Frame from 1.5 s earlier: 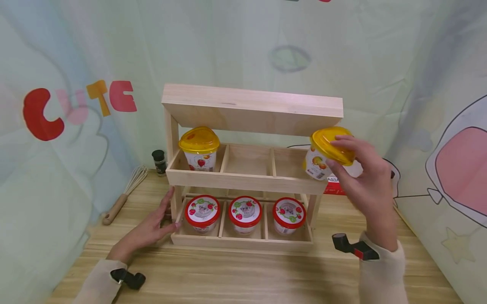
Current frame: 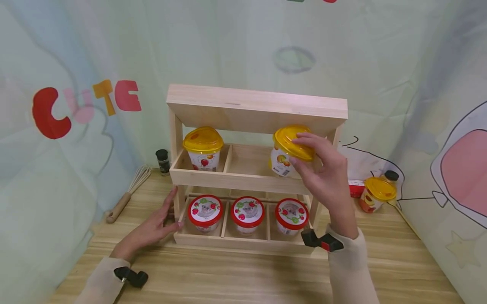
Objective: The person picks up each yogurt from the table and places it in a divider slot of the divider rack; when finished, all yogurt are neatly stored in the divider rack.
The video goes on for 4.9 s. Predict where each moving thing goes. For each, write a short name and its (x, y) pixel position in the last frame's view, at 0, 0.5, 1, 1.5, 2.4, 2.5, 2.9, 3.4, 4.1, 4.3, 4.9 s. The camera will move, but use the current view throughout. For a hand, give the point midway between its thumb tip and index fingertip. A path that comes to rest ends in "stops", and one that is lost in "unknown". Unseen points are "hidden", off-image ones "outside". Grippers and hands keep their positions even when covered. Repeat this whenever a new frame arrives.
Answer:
white yogurt cup with yellow lid and citrus print: (291, 151) (280, 148) (270, 151) (263, 153) (254, 153) stops
right hand: (283, 150) (273, 148) (261, 151) (253, 156) (243, 154) (243, 154) (248, 153) (268, 152) (305, 160) (318, 162) (352, 169)

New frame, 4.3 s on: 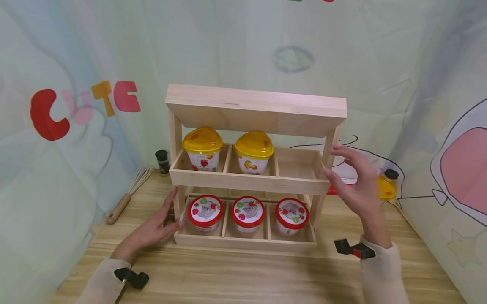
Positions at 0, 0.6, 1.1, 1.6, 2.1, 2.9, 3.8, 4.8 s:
peach-print yogurt cup with yellow lid: (384, 190) (384, 190) (384, 190) (384, 190) (377, 193) (377, 193) (377, 193) (384, 178)
right hand: (318, 162) (352, 168) (368, 176) (374, 179) (371, 181) (365, 188) (365, 188) (372, 175)

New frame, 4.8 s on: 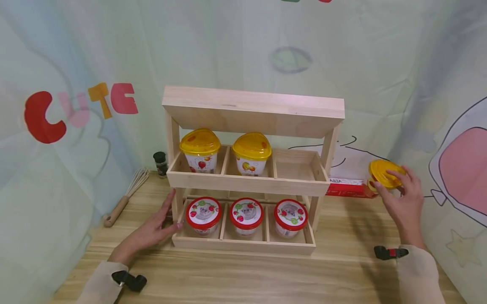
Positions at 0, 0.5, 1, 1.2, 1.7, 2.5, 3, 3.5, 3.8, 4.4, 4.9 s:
peach-print yogurt cup with yellow lid: (382, 179) (378, 168) (374, 168) (374, 169) (373, 168) (375, 166) (373, 165) (364, 163) (353, 158) (335, 155) (321, 153)
right hand: (370, 175) (369, 167) (367, 168) (366, 169) (368, 169) (373, 169) (372, 172) (363, 168) (352, 164) (333, 161) (318, 158)

